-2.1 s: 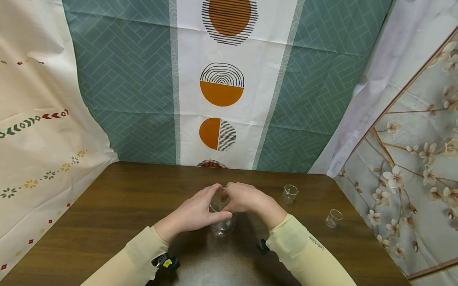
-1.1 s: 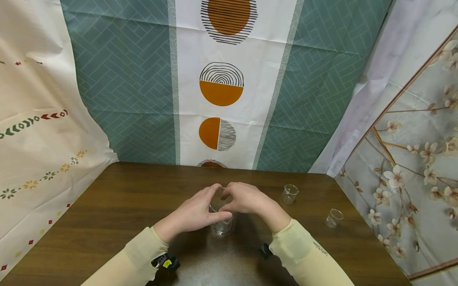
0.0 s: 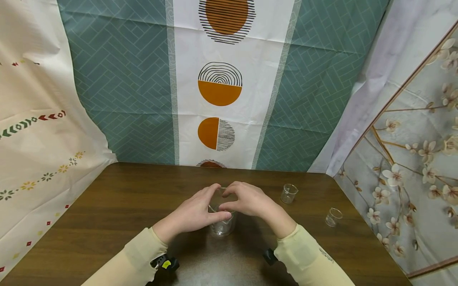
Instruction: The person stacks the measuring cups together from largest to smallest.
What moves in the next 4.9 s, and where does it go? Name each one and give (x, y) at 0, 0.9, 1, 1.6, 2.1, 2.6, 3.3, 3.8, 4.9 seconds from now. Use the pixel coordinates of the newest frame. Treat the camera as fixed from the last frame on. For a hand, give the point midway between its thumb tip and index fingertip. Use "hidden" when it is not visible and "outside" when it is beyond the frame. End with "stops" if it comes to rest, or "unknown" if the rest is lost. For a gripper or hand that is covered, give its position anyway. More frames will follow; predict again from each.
right hand: (219, 203) (223, 200) (223, 200) (227, 200) (229, 201) (233, 199) (242, 197) (248, 197) (258, 193)

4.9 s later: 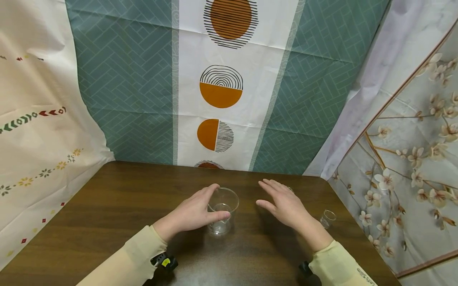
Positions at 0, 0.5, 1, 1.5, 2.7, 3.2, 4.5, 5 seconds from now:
right hand: (256, 193) (262, 190) (267, 188) (271, 187) (279, 185) (281, 186) (283, 189) (284, 191)

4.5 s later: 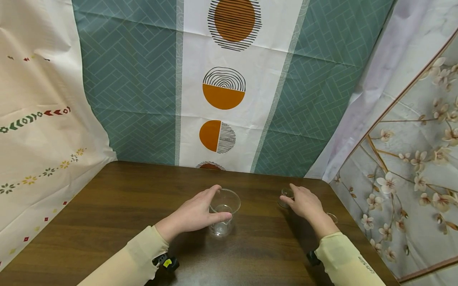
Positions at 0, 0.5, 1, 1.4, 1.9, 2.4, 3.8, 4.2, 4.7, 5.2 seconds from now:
small clear glass measuring cup: (286, 198) (286, 198) (286, 197) (285, 197) (285, 198) (284, 198) (283, 197) (281, 197) (279, 197) (276, 197)
right hand: (284, 191) (286, 193) (285, 193) (285, 194) (284, 195) (284, 195) (281, 194) (280, 195) (277, 194) (274, 193)

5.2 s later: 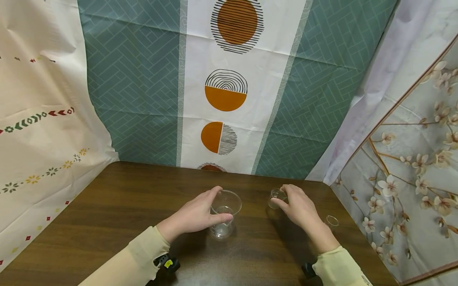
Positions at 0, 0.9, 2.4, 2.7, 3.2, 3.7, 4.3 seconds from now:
small clear glass measuring cup: (277, 199) (273, 198) (265, 196) (264, 194) (260, 194) (255, 193) (252, 191)
right hand: (275, 195) (271, 195) (263, 195) (261, 194) (258, 193) (253, 193) (250, 191)

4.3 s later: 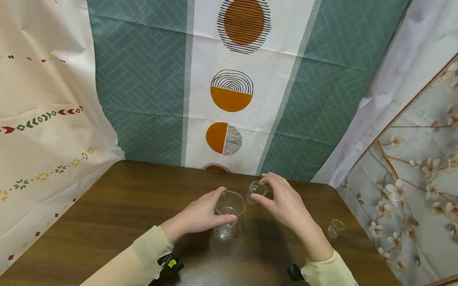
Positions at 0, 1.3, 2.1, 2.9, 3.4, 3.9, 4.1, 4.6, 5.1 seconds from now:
small clear glass measuring cup: (256, 192) (248, 189) (238, 193) (236, 197) (233, 200) (233, 202) stops
right hand: (254, 192) (246, 188) (235, 193) (232, 195) (230, 199) (230, 201) (229, 201) stops

